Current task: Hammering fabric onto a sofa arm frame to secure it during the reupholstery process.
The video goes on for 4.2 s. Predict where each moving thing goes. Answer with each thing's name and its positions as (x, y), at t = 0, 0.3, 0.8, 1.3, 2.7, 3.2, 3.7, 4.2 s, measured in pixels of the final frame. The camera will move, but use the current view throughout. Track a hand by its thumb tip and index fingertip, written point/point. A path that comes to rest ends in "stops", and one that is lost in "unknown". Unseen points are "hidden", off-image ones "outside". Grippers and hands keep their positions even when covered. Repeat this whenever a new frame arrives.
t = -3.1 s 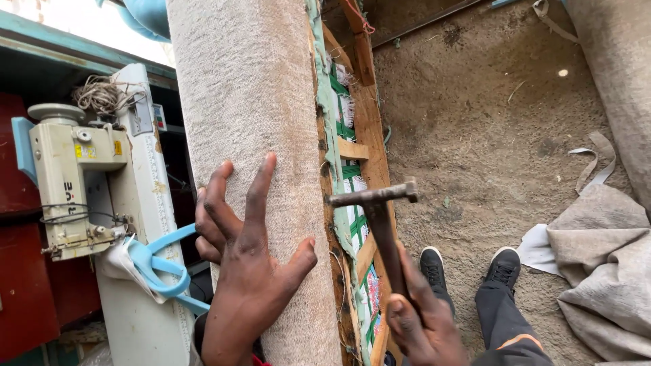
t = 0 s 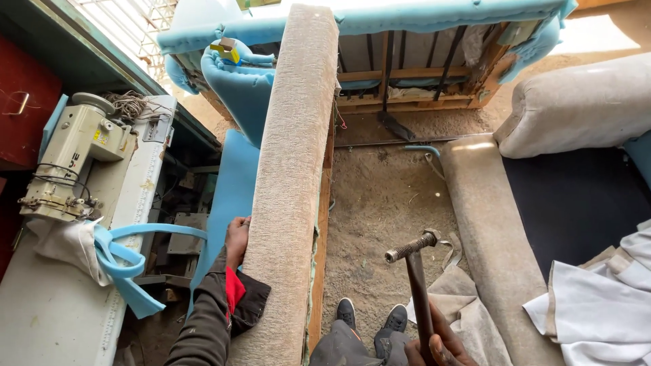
metal hammer with bolt head: (418, 285) (395, 270) (382, 235) (352, 239) (328, 250) (330, 249) (333, 234) (331, 229)
left hand: (251, 216)/(255, 224) (253, 208)/(249, 231) (264, 194)/(265, 206) (259, 191)/(267, 209) (253, 248)/(261, 247) (262, 243)/(260, 248) (283, 262)/(285, 269) (273, 254)/(286, 269)
right hand: (432, 340)/(419, 294) (406, 323)/(398, 280) (392, 284)/(389, 253) (364, 289)/(359, 252) (317, 258)/(313, 263) (316, 263)/(315, 262) (318, 271)/(322, 265) (321, 272)/(323, 267)

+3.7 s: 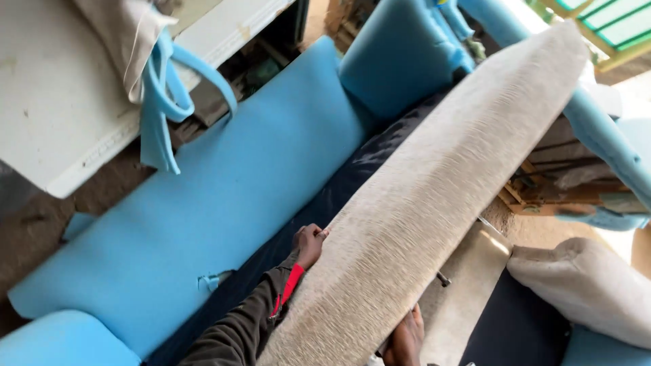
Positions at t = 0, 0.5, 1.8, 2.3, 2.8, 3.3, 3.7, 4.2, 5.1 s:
metal hammer with bolt head: (440, 282) (439, 273) (412, 287) (413, 287) (404, 307) (391, 306) (391, 302) (387, 318) outside
left hand: (325, 232)/(320, 238) (323, 219)/(319, 237) (313, 228)/(299, 244) (303, 226)/(300, 233) (291, 241)/(290, 248) (285, 261)/(274, 268) (285, 263)/(286, 255) (387, 355)/(409, 324) (365, 354)/(403, 322)
right hand: (399, 299)/(400, 292) (396, 298)/(396, 292) (385, 297)/(380, 290) (385, 302)/(381, 291) (385, 318)/(374, 311) (371, 320)/(364, 312) (371, 317)/(367, 307) (371, 326)/(367, 320) outside

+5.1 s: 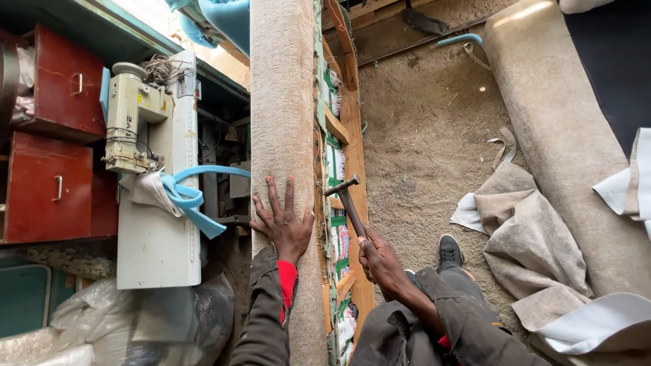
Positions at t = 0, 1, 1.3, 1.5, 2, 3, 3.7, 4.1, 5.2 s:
metal hammer with bolt head: (351, 209) (334, 235) (332, 231) (337, 229) (322, 232) (340, 231) (348, 229) (322, 232) (359, 242)
right hand: (364, 239)/(356, 227) (340, 263)/(337, 233) (340, 259)/(337, 232) (343, 256)/(339, 229) (331, 260)/(332, 232) (341, 263)/(349, 235) (339, 259)/(353, 235) (320, 265)/(327, 240) (371, 274)/(363, 246)

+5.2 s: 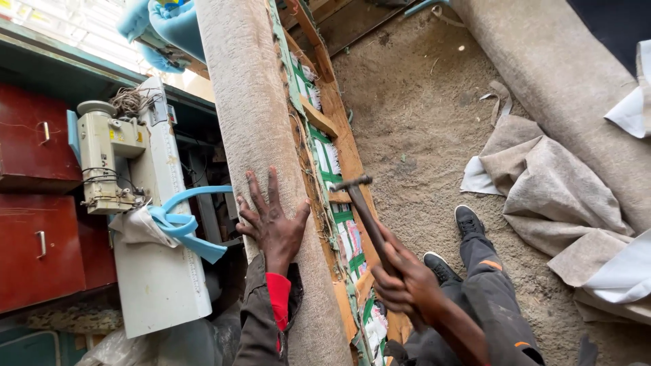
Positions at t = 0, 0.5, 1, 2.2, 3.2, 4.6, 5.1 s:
metal hammer with bolt head: (366, 218) (391, 247) (418, 280) (325, 184) (328, 196) (348, 191) (364, 208)
left hand: (306, 209)/(271, 167) (306, 207)/(273, 164) (307, 207)/(272, 166) (297, 196)/(296, 172) (295, 199)/(298, 172) (301, 211)/(301, 154) (301, 208)/(305, 158)

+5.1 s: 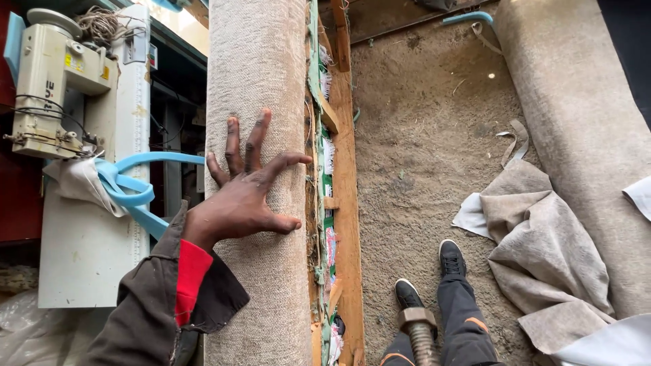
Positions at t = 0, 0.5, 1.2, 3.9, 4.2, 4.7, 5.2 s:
metal hammer with bolt head: (371, 250) (389, 282) (326, 222) (385, 304) (342, 232) (328, 232) (329, 232)

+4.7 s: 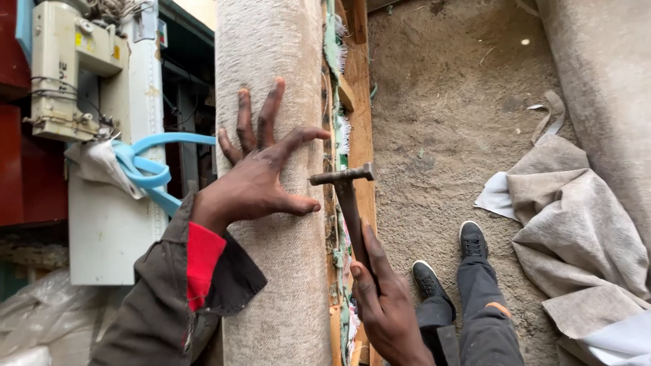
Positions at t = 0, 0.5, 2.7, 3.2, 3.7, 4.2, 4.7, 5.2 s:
metal hammer with bolt head: (350, 211) (351, 212) hidden hidden (421, 257) (376, 180) (358, 178) (360, 179)
left hand: (311, 213)/(331, 147) (311, 216)/(331, 148) (302, 180)/(316, 116) (306, 193)/(319, 118) (314, 192)/(318, 116) (314, 196)/(326, 125) (310, 192)/(323, 122) (319, 171)/(323, 126)

